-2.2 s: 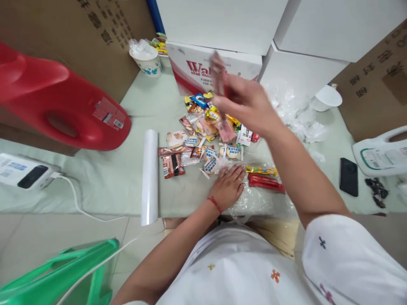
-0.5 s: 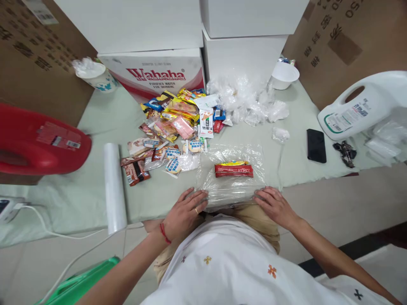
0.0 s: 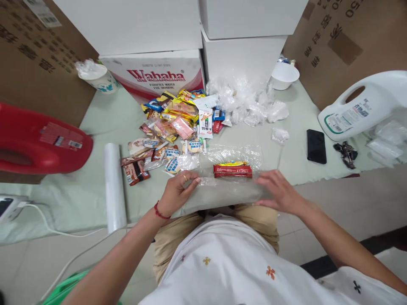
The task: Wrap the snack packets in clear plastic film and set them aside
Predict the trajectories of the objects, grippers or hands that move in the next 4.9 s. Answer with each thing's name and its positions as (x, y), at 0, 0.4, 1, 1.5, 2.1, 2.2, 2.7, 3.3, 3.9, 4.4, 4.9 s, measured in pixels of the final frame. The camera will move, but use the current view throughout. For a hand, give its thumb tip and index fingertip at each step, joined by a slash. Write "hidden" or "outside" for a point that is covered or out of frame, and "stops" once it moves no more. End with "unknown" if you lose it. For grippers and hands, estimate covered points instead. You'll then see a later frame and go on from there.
red and yellow snack packets: (232, 170) (232, 170) (232, 170) (237, 169) (228, 170) (228, 171) (229, 166) (235, 172) (233, 172) (232, 173) (224, 164)
clear plastic film sheet: (230, 176) (231, 172) (234, 164) (238, 162) (232, 169) (231, 170) (232, 166) (237, 175) (233, 174) (232, 174) (225, 163)
left hand: (199, 180)/(198, 182) (197, 177)/(198, 179) (191, 160)/(192, 153) (226, 173)/(235, 167) (201, 152)/(199, 149) (212, 157)/(206, 154) (220, 166)/(219, 170) (221, 173)/(230, 166) (235, 178)/(233, 170) (228, 174)/(233, 172) (226, 167)/(224, 158)
right hand: (257, 201)/(253, 183) (261, 191)/(256, 191) (266, 157)/(265, 150) (233, 151)/(233, 153) (238, 174)/(222, 170) (238, 175)/(222, 171) (232, 179)/(220, 174) (258, 183)/(248, 179) (234, 171)/(233, 168) (242, 187)/(230, 179) (241, 173)/(236, 156)

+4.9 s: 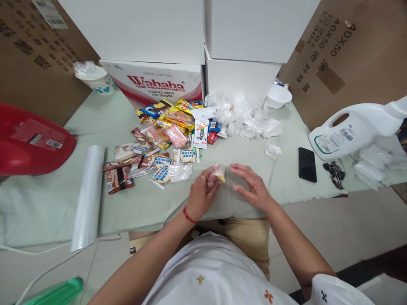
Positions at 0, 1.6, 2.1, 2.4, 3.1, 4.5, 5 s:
red and yellow snack packets: (217, 175) (274, 104) stops
clear plastic film sheet: hidden hidden hidden (208, 159) (186, 184) (213, 191) (192, 182)
crumpled clear plastic film: hidden hidden (236, 127) (223, 160) (236, 140) (231, 148) (231, 148)
left hand: (218, 180)/(216, 170) (192, 193)/(199, 188) (185, 197)/(191, 195) (198, 180)/(193, 163) (182, 188)/(175, 174) (189, 192)/(185, 195) (179, 193)/(176, 194)
right hand: (233, 188)/(229, 169) (258, 103)/(258, 106) (236, 119)/(239, 117) (217, 154)/(220, 153) (244, 136)/(247, 135) (228, 182)/(231, 179) (224, 184)/(220, 184)

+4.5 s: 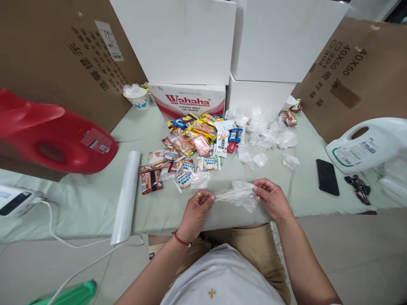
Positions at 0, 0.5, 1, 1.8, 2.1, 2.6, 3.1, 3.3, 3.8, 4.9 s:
clear plastic film sheet: (238, 196) (219, 186) (228, 191) (230, 187) (242, 191) (234, 192) (229, 206) (235, 202) (223, 200) (236, 200)
left hand: (217, 195)/(211, 199) (209, 194)/(204, 196) (196, 195)/(191, 198) (240, 208)/(238, 201) (230, 197)/(231, 200) (216, 216)/(220, 217) (231, 236)/(239, 228) (227, 206)/(222, 198) (181, 204)/(177, 202) (223, 194)/(224, 180)
right hand: (252, 187)/(254, 186) (249, 189)/(242, 190) (252, 182)/(256, 186) (258, 187)/(258, 190) (265, 184)/(265, 188) (268, 174)/(268, 174) (236, 197)/(236, 198) (237, 199)/(236, 200) (255, 192)/(255, 193) (233, 142)/(240, 143)

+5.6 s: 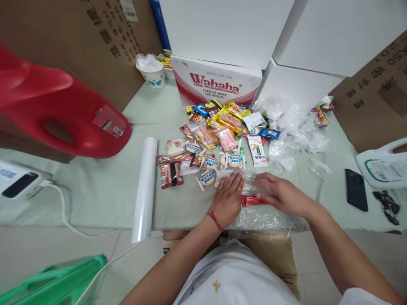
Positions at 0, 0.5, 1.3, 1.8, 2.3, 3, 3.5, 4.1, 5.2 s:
clear plastic film sheet: (262, 208) (258, 211) (255, 211) (257, 209) (261, 201) (261, 211) (260, 211) (258, 208) (262, 195)
brown wafer bar packet: (187, 132) (187, 132) (191, 113) (245, 189) (245, 189) (245, 189) (245, 189) (245, 189) hidden
white snack stick packet: hidden hidden hidden hidden (272, 127) (247, 182) (249, 195) (258, 201) (260, 193)
left hand: (239, 194)/(245, 180) (242, 197)/(247, 186) (243, 192)/(243, 180) (230, 188)/(236, 177) (231, 192)/(239, 183) (231, 190)/(238, 177) (229, 185)/(235, 176) (227, 226)/(235, 226) (253, 201)/(259, 194)
right hand: (258, 193)/(249, 185) (226, 162)/(220, 158) (191, 112)/(191, 115) (252, 168)/(246, 165) (270, 125)/(273, 125) (251, 193)/(245, 178) (252, 204)/(247, 181) (295, 226)/(288, 224) (271, 196)/(262, 196)

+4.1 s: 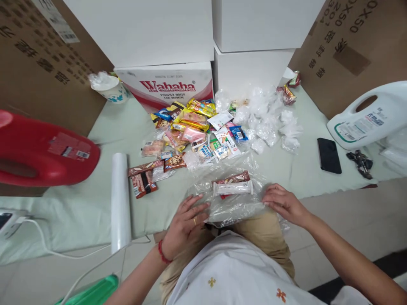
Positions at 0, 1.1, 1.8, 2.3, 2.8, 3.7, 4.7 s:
clear plastic film sheet: (232, 195) (234, 182) (230, 185) (225, 191) (239, 182) (237, 193) (231, 190)
left hand: (203, 218)/(211, 216) (226, 189)/(232, 181) (213, 182)/(221, 179) (195, 192)/(190, 183) (225, 184)/(227, 182) (228, 194)/(239, 182) (224, 193)/(232, 181)
right hand: (268, 204)/(262, 203) (240, 181)/(235, 182) (249, 198)/(245, 202) (245, 182)/(236, 176) (232, 188)/(226, 177) (239, 195)/(238, 191) (238, 198)/(229, 178)

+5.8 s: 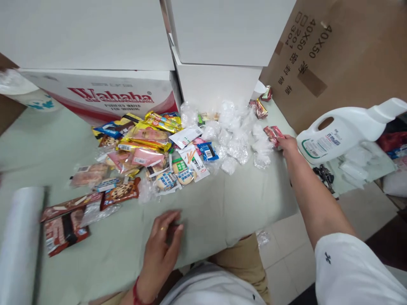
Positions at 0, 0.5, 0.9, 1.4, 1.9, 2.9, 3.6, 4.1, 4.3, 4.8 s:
red snack packet: (251, 139) (260, 107) stops
crumpled clear plastic film piece: hidden hidden (267, 118) (201, 202) (194, 215) (202, 217) (203, 213) (207, 214) (206, 213) (188, 219)
left hand: (181, 226)/(181, 214) (181, 235)/(184, 223) (175, 240)/(181, 234) (202, 205)/(199, 207) (191, 224)/(189, 221) (184, 228)/(187, 232) (207, 220)/(207, 222) (202, 214)/(201, 220) (176, 212)/(178, 217) (154, 225)/(156, 227)

